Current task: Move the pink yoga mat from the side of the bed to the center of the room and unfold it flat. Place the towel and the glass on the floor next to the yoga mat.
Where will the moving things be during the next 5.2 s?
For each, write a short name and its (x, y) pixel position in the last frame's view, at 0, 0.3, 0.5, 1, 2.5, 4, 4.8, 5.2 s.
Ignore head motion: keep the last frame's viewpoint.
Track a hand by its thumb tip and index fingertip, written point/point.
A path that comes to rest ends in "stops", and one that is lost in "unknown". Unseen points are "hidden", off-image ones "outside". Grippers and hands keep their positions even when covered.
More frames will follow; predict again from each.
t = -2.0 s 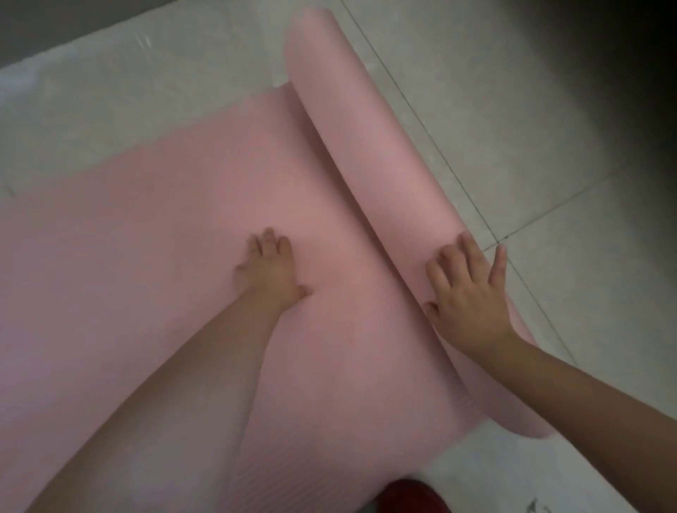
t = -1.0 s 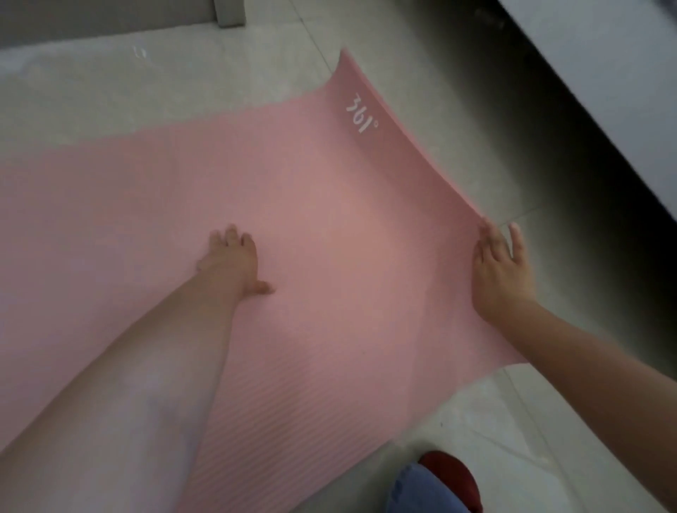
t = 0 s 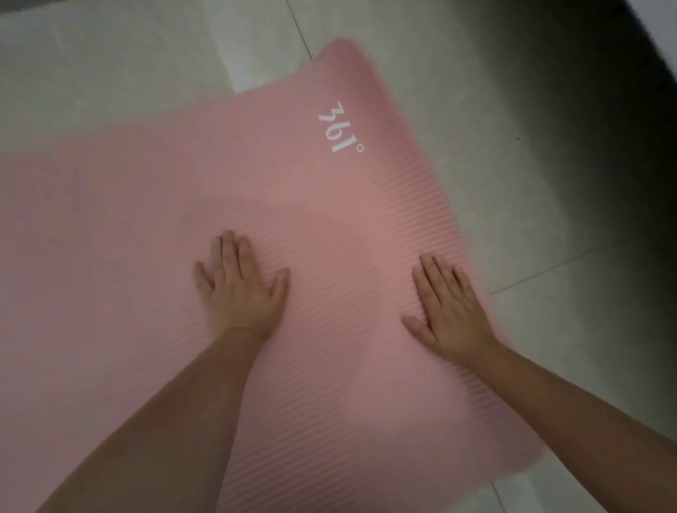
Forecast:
left hand: (282, 268)/(236, 237) (281, 273)/(241, 252) (279, 276)/(241, 263) (281, 277)/(241, 261) unknown
right hand: (402, 301)/(429, 286) (350, 215)/(366, 174) (323, 146)/(334, 105) (316, 216)/(324, 180) unknown

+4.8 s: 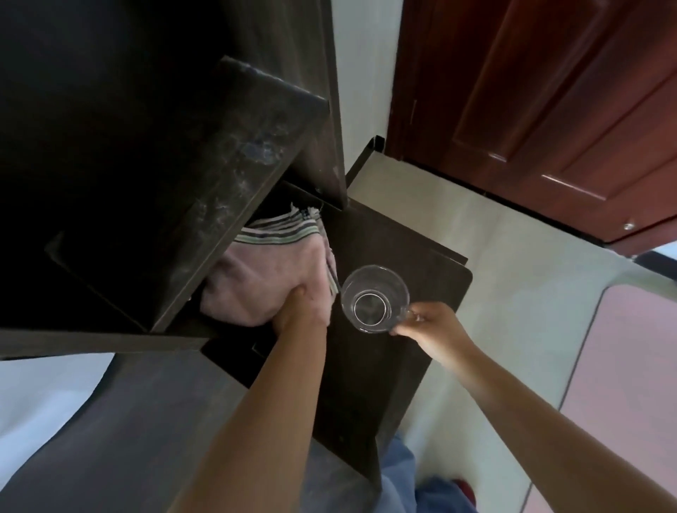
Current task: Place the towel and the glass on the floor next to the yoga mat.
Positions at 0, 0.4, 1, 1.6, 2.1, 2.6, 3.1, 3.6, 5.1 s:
pink towel with striped edge: (362, 272) (398, 261) outside outside outside outside outside outside outside
clear glass mug: (374, 299) (512, 312) outside outside outside outside outside outside outside
right hand: (391, 328)/(399, 337) (505, 342)/(528, 359) outside outside outside outside outside outside outside

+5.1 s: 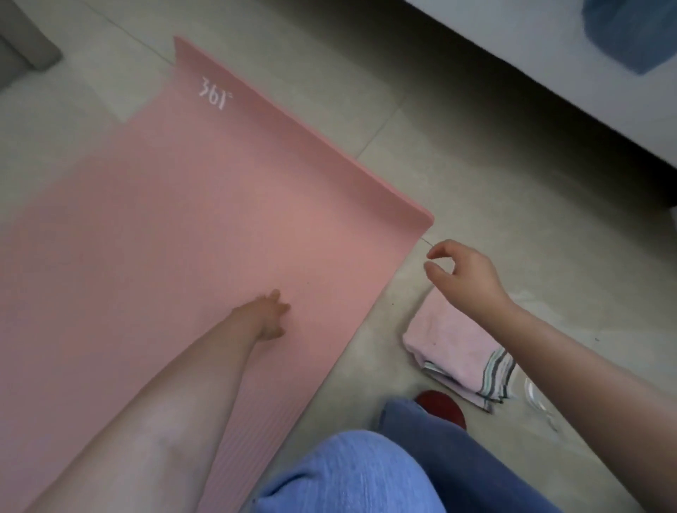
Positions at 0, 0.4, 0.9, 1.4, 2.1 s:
pink yoga mat: (169, 275) (176, 270) (201, 257) (199, 250) (192, 263)
left hand: (281, 329)/(285, 302) (283, 289)/(274, 265) (279, 306)/(252, 256) (286, 297)/(257, 262) (289, 254)/(251, 248)
right hand: (427, 261)/(426, 254) (398, 229)/(396, 216) (411, 193)/(412, 192) (418, 201)/(415, 191) (367, 198)/(372, 174)

